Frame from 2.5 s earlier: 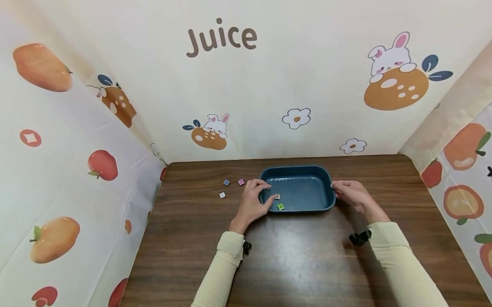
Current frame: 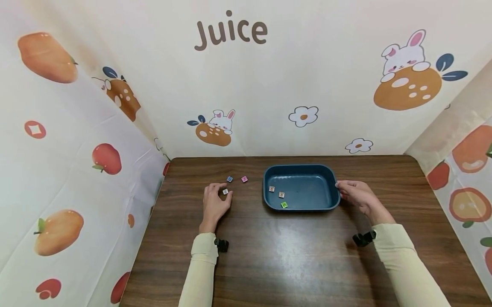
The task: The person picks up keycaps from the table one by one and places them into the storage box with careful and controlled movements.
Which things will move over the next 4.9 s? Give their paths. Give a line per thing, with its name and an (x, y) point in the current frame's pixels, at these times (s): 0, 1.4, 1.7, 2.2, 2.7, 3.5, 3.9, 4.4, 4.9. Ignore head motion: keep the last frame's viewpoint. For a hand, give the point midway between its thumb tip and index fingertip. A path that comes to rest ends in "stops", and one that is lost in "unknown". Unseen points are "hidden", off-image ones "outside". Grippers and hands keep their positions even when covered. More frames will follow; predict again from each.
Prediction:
white keycap: (225, 192) (226, 192) (225, 192) (226, 193) (227, 190) (231, 183) (238, 183) (245, 179) (258, 180)
left hand: (229, 190) (228, 193) (227, 194) (227, 194) (229, 192) (233, 185) (240, 184) (248, 181) (261, 181)

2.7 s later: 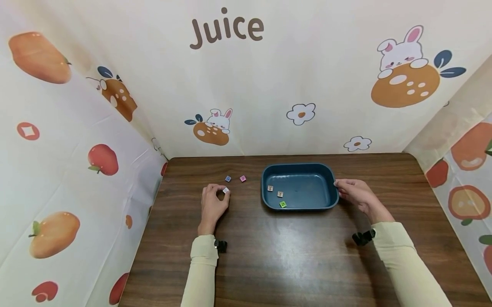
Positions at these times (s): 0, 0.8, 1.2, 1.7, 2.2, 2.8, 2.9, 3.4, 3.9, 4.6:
white keycap: (225, 190) (229, 183) (236, 182) (243, 179) (256, 179) (269, 181) (272, 181) (281, 183) (284, 187) (284, 188)
left hand: (227, 192) (231, 185) (238, 184) (246, 181) (259, 180) (273, 183) (275, 183) (284, 185) (288, 188) (287, 190)

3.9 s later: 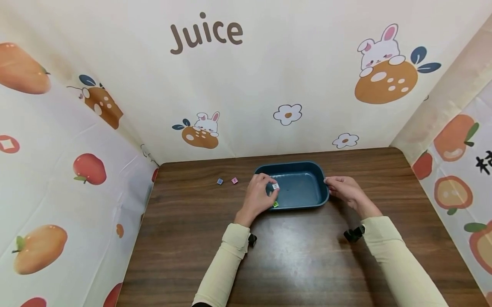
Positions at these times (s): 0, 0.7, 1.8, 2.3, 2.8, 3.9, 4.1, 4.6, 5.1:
white keycap: (275, 187) (275, 188) (287, 191) stops
left hand: (278, 188) (278, 189) (248, 178) (229, 178) (222, 181) (221, 181) (221, 182) stops

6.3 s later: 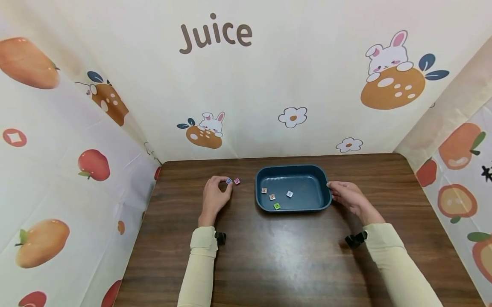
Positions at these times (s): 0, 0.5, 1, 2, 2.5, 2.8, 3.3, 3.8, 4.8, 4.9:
blue keycap: (228, 181) (230, 178) (232, 179) (242, 180) (246, 178) (253, 179) (259, 181) (264, 182) (277, 189) (278, 190)
left hand: (230, 183) (232, 182) (234, 182) (244, 182) (249, 180) (255, 181) (262, 183) (266, 185) (280, 192) (280, 192)

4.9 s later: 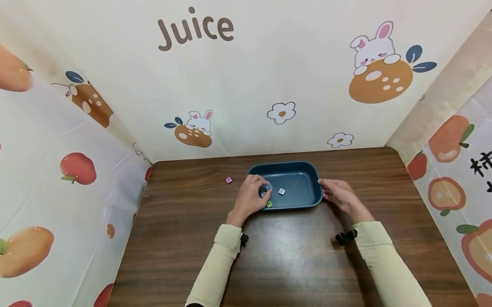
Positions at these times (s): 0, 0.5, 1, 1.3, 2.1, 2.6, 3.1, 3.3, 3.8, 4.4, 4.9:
left hand: (271, 190) (273, 191) (271, 187) (257, 184) (235, 179) (233, 180) (233, 180) (233, 180) (232, 182) (231, 184) (233, 188)

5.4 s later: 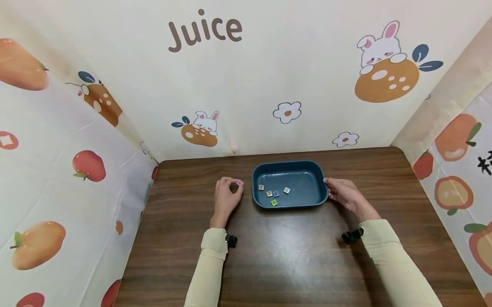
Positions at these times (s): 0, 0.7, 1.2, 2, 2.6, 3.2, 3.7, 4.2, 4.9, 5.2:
pink keycap: (239, 182) (242, 178) (249, 179) (263, 179) (271, 182) (276, 184) (276, 185) (276, 186) (284, 179) (284, 179)
left hand: (241, 185) (244, 180) (252, 181) (265, 182) (273, 185) (278, 187) (278, 188) (278, 189) (279, 186) (276, 185)

